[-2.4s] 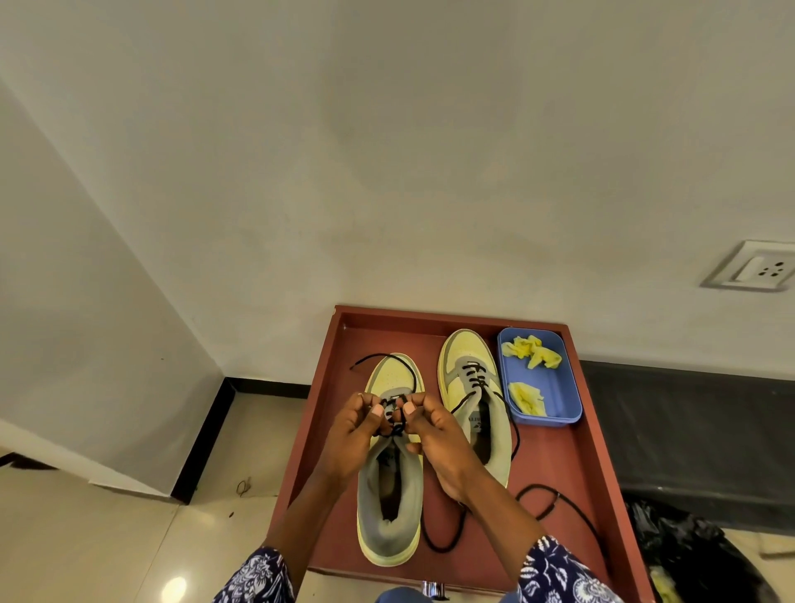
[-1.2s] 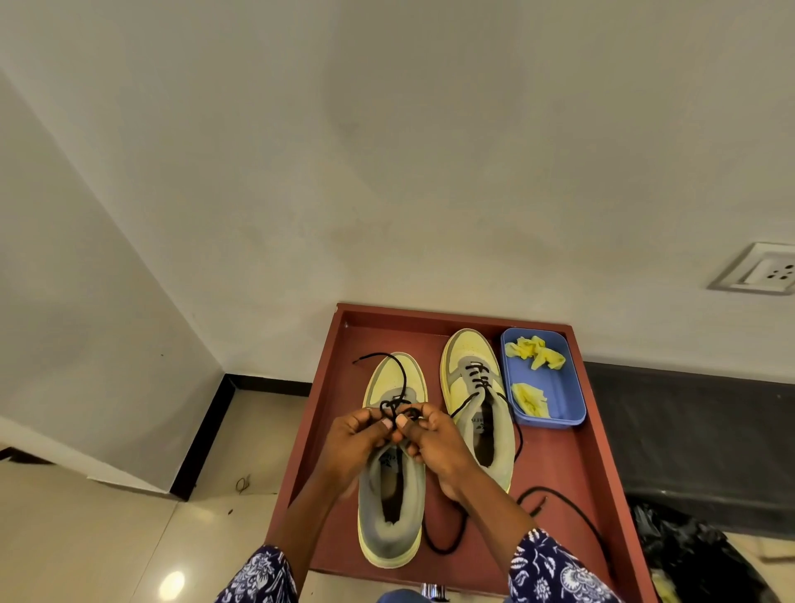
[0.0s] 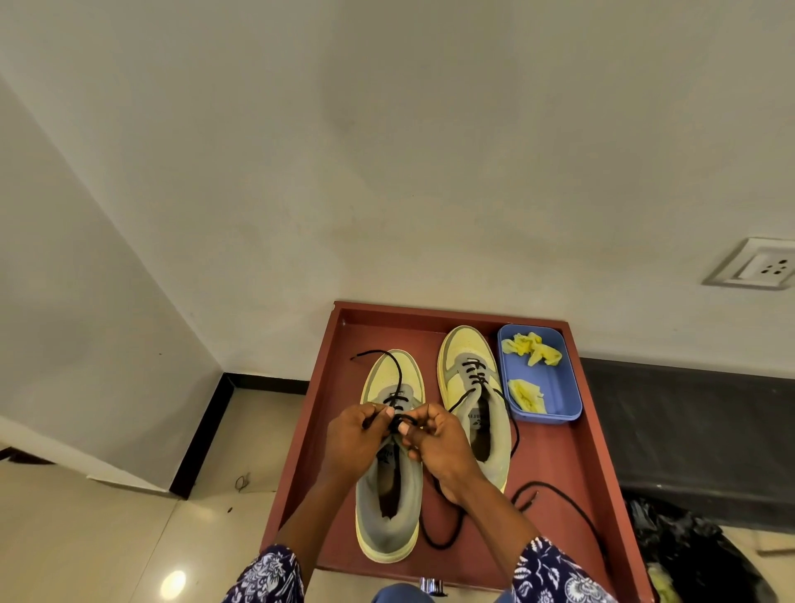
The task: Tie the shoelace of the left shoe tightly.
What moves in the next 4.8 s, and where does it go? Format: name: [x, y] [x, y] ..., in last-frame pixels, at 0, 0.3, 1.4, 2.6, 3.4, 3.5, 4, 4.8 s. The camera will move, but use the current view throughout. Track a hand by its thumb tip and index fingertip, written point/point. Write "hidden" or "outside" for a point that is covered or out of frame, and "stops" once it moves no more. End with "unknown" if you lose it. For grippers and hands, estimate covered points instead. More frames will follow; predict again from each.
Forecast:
left hand: [389, 409]/[396, 411] [389, 425]/[392, 411] [396, 425]/[393, 437] [358, 430]/[364, 434] [346, 425]/[351, 423] [345, 422]/[351, 420] [348, 430]/[348, 427] [322, 415]/[335, 429]
right hand: [400, 426]/[402, 425] [402, 425]/[405, 423] [403, 420]/[403, 420] [428, 424]/[426, 423] [406, 426]/[419, 438] [408, 421]/[423, 436] [419, 405]/[423, 419] [437, 394]/[444, 412]

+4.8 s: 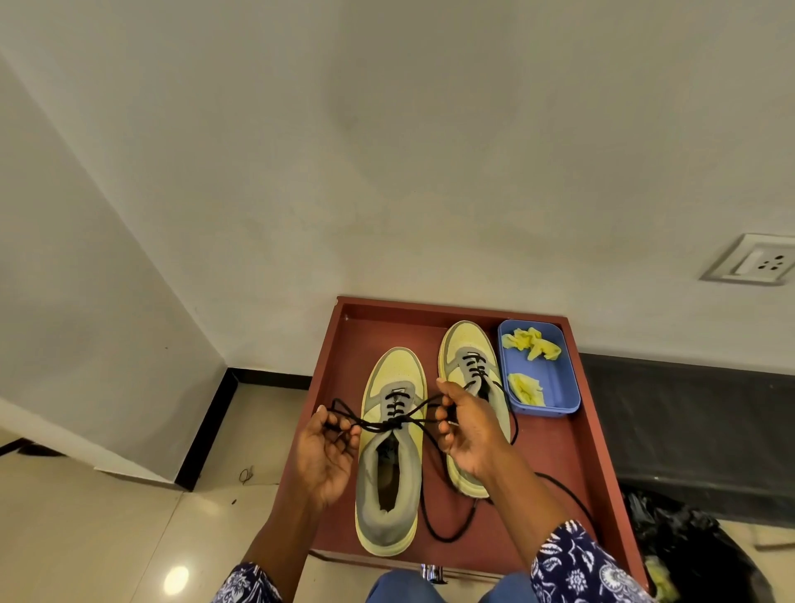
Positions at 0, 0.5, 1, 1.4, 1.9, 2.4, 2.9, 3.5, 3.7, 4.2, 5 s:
left hand: [326, 405]/[338, 419] [314, 406]/[331, 415] [309, 414]/[323, 421] [306, 417]/[321, 424] [310, 434]/[327, 437] [313, 404]/[328, 419] [315, 409]/[328, 424] [322, 415]/[331, 426] [313, 418]/[332, 435] [377, 421]/[373, 416] [377, 426]/[386, 418]
right hand: [437, 385]/[444, 402] [455, 387]/[457, 398] [465, 392]/[464, 399] [469, 394]/[467, 399] [464, 384]/[456, 384] [438, 363]/[434, 370] [422, 363]/[425, 379] [431, 367]/[428, 376] [433, 383]/[426, 370] [413, 412]/[414, 404] [423, 418]/[408, 407]

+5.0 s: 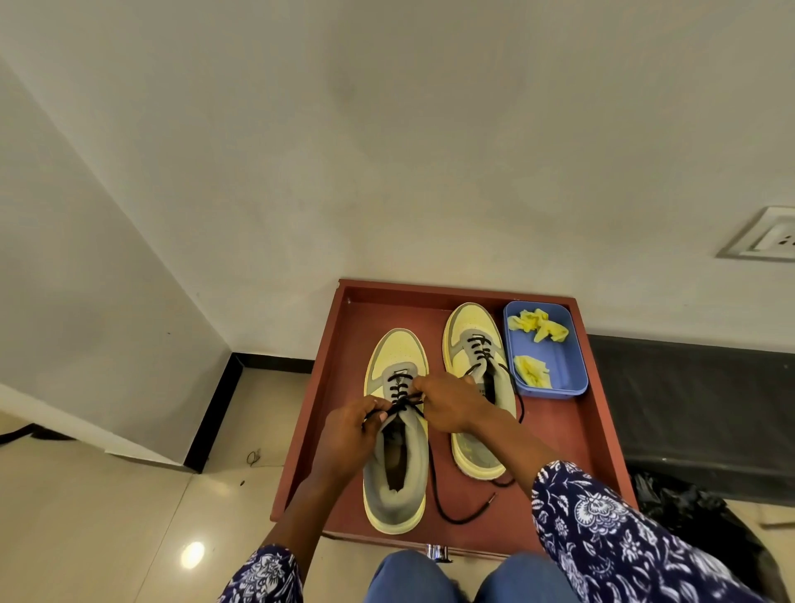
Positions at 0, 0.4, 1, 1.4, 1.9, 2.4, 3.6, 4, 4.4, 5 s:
yellow and grey sneaker with black laces: [395, 430] [395, 429] [396, 430] [395, 430] [395, 430] [395, 431] [365, 393] [360, 379] stops
left hand: [380, 409]/[389, 401] [376, 412]/[386, 406] [367, 417]/[378, 409] [366, 430]/[369, 420] [379, 419]/[384, 412] [360, 433]/[367, 422] [335, 391]/[342, 386] [328, 379]/[333, 381] [338, 375]/[332, 372] [341, 376]/[338, 374]
right hand: [428, 401]/[412, 390] [421, 411]/[421, 394] [429, 429]/[427, 408] [416, 426]/[411, 377] [411, 418]/[406, 382] [412, 436]/[423, 401] [383, 395]/[388, 387] [378, 385]/[386, 368] [365, 383]/[386, 367] [408, 383]/[414, 372]

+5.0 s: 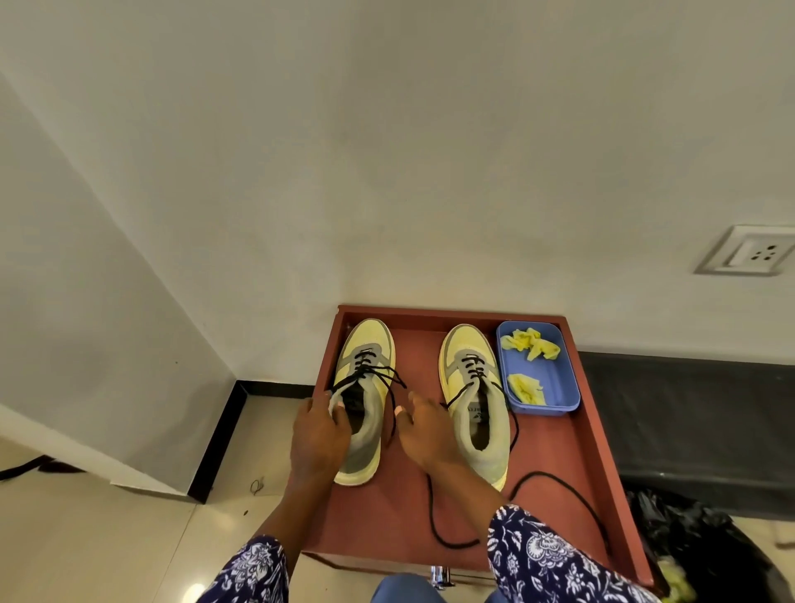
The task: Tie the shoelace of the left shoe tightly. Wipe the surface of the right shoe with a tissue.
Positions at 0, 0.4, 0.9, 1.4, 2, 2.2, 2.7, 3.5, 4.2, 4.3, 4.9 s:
yellow and grey sneaker with black laces: [476, 405] [473, 408] [474, 409] [465, 421] [461, 439] stops
crumpled yellow tissue: [525, 389] [525, 389] [525, 389] [525, 389] [525, 389] [525, 389] [525, 389] [525, 389] [522, 381] [520, 382] [514, 370]
left hand: [340, 398]/[337, 396] [416, 402]/[415, 398] [469, 425]/[468, 438] [454, 448]/[449, 455] [442, 471]/[437, 472] [442, 469]/[438, 471] [439, 469]/[439, 467] [497, 409]/[491, 397] [524, 401]/[520, 384] [524, 401]/[519, 384] [517, 395]/[514, 376]
right hand: [404, 403]/[410, 392] [482, 394]/[478, 387] [493, 422]/[502, 407] [488, 443]/[492, 422] [483, 465]/[487, 442] [482, 465]/[485, 444] [481, 462]/[486, 442] [525, 412]/[528, 409] [529, 390]/[526, 392] [529, 390]/[528, 396] [517, 365]/[511, 364]

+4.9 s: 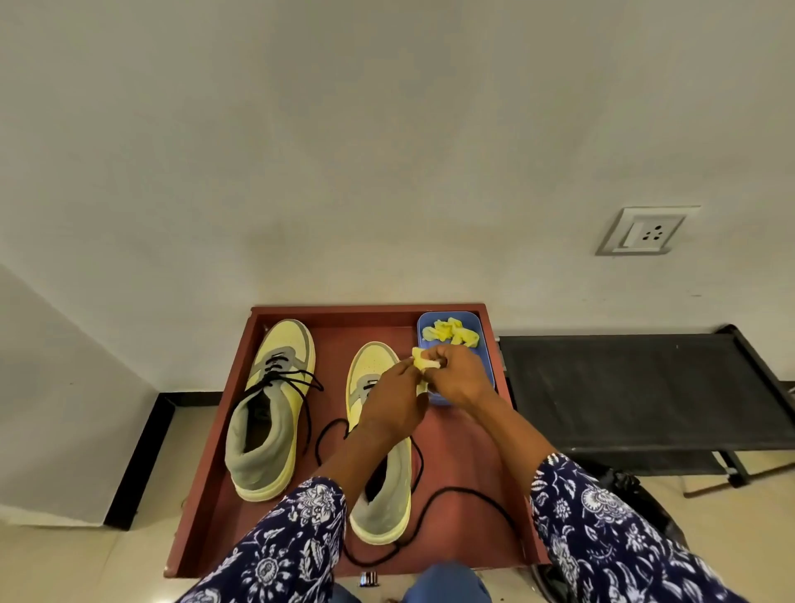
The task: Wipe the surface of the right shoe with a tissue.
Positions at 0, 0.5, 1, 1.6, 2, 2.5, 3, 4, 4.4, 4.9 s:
crumpled yellow tissue: [424, 366] [391, 402] [394, 469] [405, 486] [400, 501] [412, 455] [398, 523] [395, 521] [410, 505] [418, 464]
left hand: [426, 391]/[425, 371] [380, 424]/[388, 423] [387, 459]/[395, 456] [361, 476]/[357, 429] [359, 474]/[357, 431] [358, 478]/[355, 434] [353, 474]/[356, 433] [356, 478]/[355, 440] [353, 477]/[358, 440] [354, 472]/[359, 436]
right hand: [423, 361]/[420, 359] [391, 412]/[379, 398] [390, 466]/[383, 464] [398, 499]/[400, 472] [398, 510]/[403, 491] [413, 461]/[413, 443] [397, 527]/[402, 509] [387, 533]/[389, 527] [410, 511]/[407, 496] [416, 475]/[410, 457]

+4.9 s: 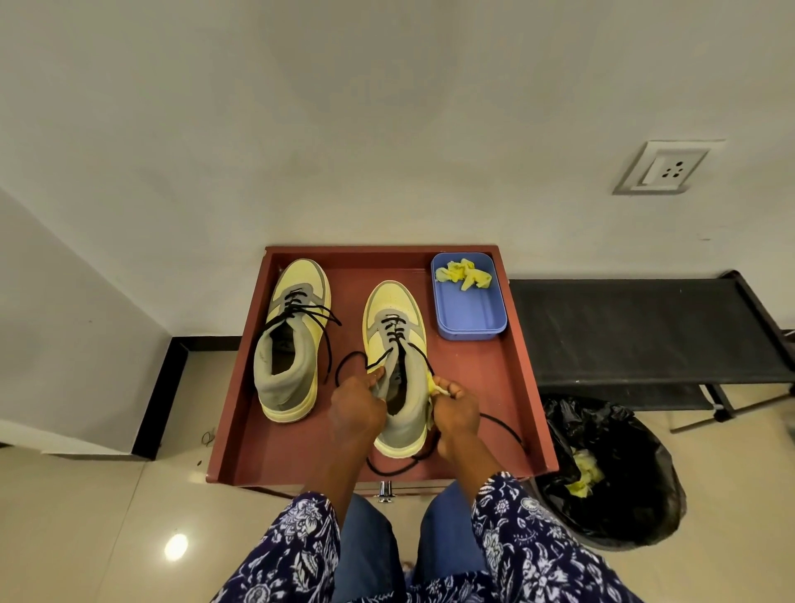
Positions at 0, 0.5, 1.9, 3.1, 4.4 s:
crumpled yellow tissue: [435, 390] [429, 425] [417, 353] [431, 395] [442, 405]
left hand: [377, 394]/[380, 364] [379, 395]/[379, 366] [372, 399]/[382, 365] [369, 399]/[375, 367] [391, 413]/[388, 410]
right hand: [433, 399]/[427, 384] [430, 435]/[430, 411] [426, 363]/[414, 343] [430, 412]/[426, 387] [440, 415]/[438, 390]

